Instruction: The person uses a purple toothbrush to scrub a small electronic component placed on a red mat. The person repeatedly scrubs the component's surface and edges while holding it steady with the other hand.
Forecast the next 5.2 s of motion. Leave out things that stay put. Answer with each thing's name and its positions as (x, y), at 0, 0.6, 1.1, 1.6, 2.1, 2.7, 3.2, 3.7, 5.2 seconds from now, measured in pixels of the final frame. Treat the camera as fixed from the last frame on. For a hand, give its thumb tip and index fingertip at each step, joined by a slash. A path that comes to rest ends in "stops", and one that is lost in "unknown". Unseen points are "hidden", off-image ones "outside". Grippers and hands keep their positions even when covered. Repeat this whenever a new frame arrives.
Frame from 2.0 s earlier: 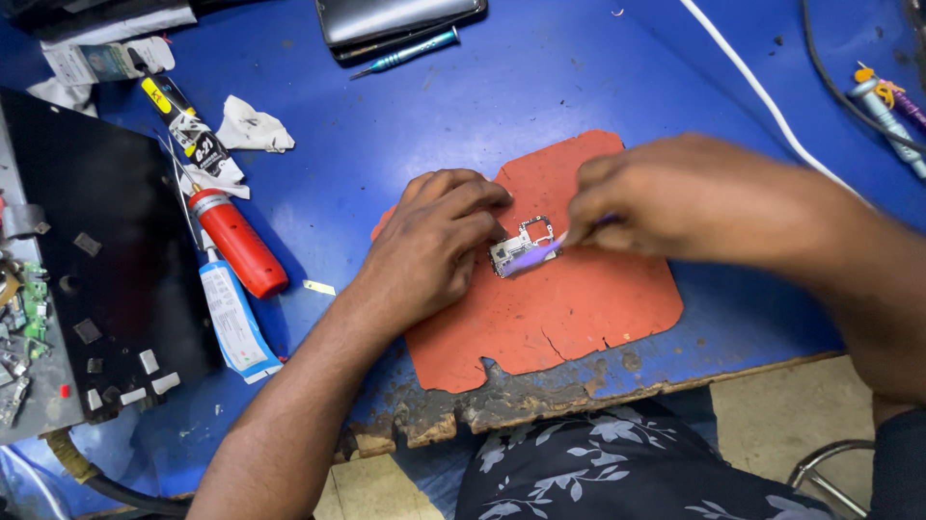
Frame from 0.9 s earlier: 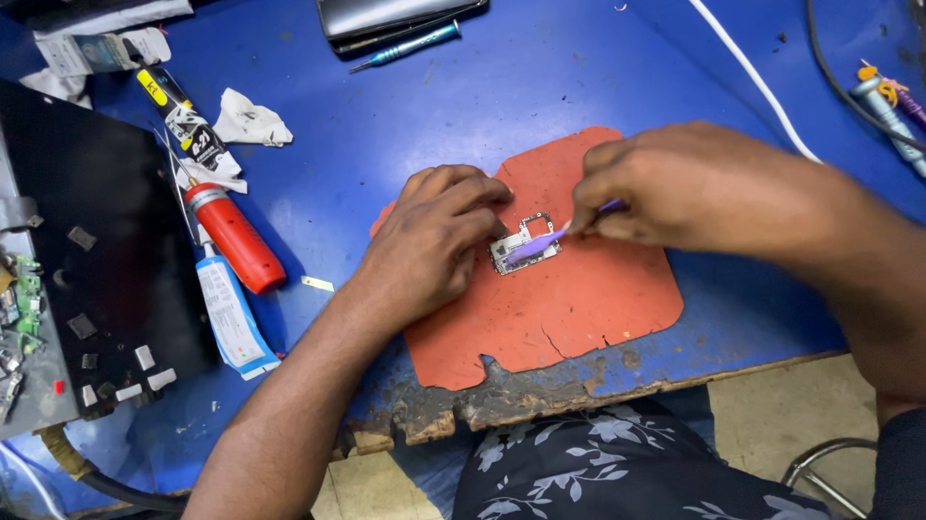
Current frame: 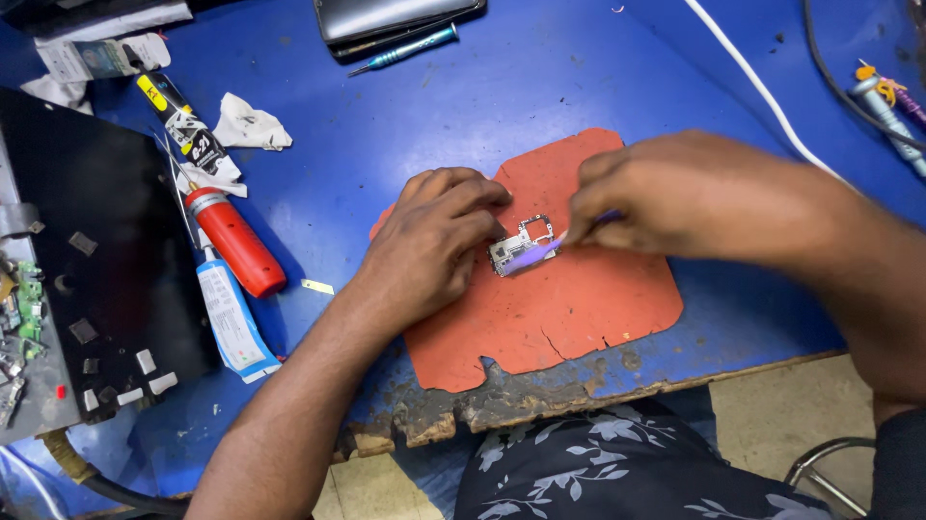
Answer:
purple toothbrush: (544, 250) (526, 261) (544, 234) (526, 254) (540, 239) (547, 237) (514, 252) (547, 235) (524, 250)

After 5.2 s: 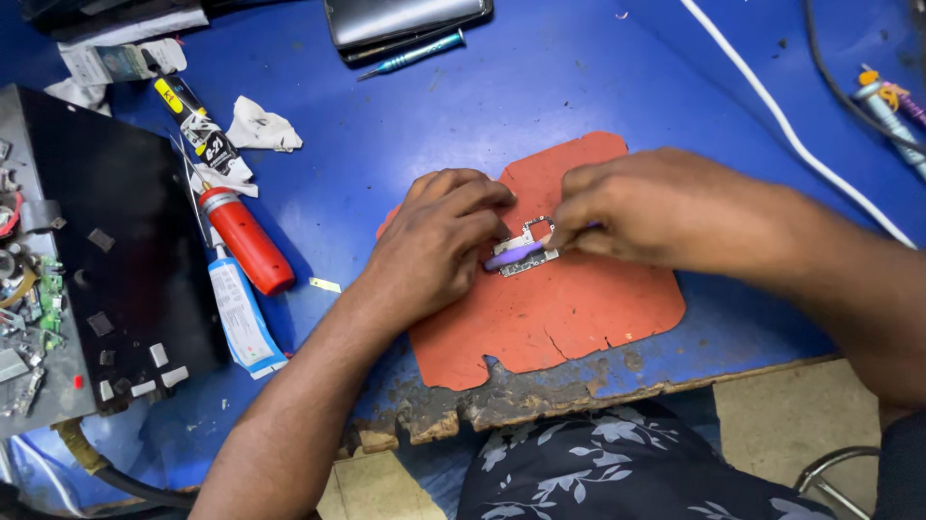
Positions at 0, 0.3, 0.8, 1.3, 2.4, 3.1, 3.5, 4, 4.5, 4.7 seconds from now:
purple toothbrush: (528, 248) (524, 243) (535, 239) (553, 238) (552, 238) (544, 240) (537, 242) (534, 244) (534, 241) (553, 227)
right hand: (588, 244)/(561, 228) (575, 244)/(553, 229) (588, 243)/(564, 229) (590, 242)/(560, 229) (602, 241)/(579, 226) (593, 244)/(573, 229) (583, 244)/(567, 228) (582, 245)/(558, 236) (588, 238)/(557, 227) (598, 231)/(579, 219)

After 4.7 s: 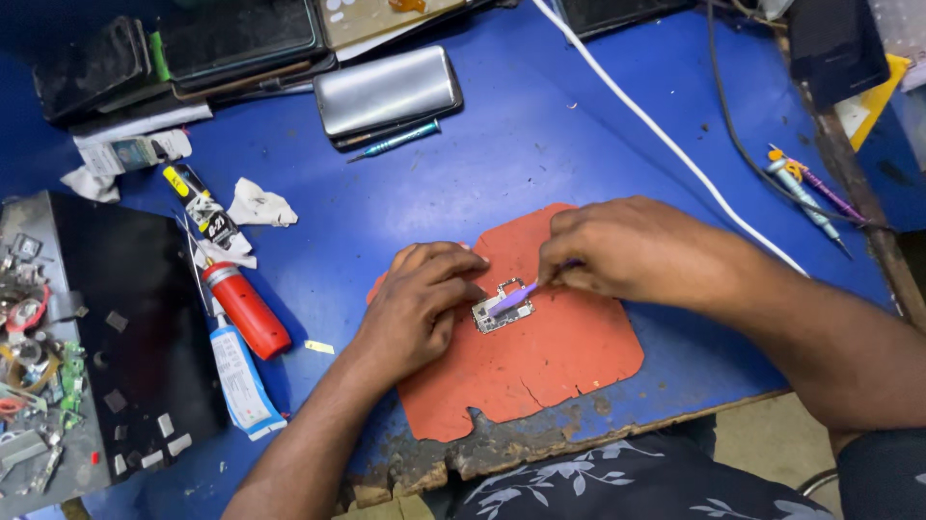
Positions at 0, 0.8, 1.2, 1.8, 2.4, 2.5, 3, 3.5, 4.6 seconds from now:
purple toothbrush: (522, 293) (500, 314) (508, 306) (501, 314) (503, 309) (510, 311) (520, 296) (513, 304) (520, 296)
right hand: (561, 296)/(544, 285) (549, 311)/(528, 300) (551, 307)/(530, 296) (543, 320)/(522, 305) (539, 326)/(528, 303) (542, 328)/(533, 305) (547, 319)/(536, 297) (556, 322)/(544, 300) (550, 319)/(537, 298)

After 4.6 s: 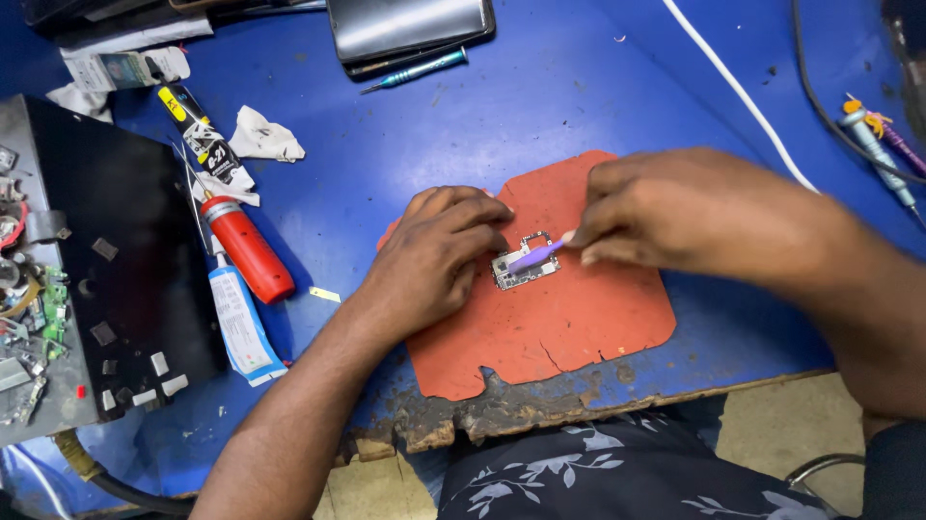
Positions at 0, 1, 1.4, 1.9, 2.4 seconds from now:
purple toothbrush: (548, 250) (529, 258) (524, 262) (547, 247) (533, 265)

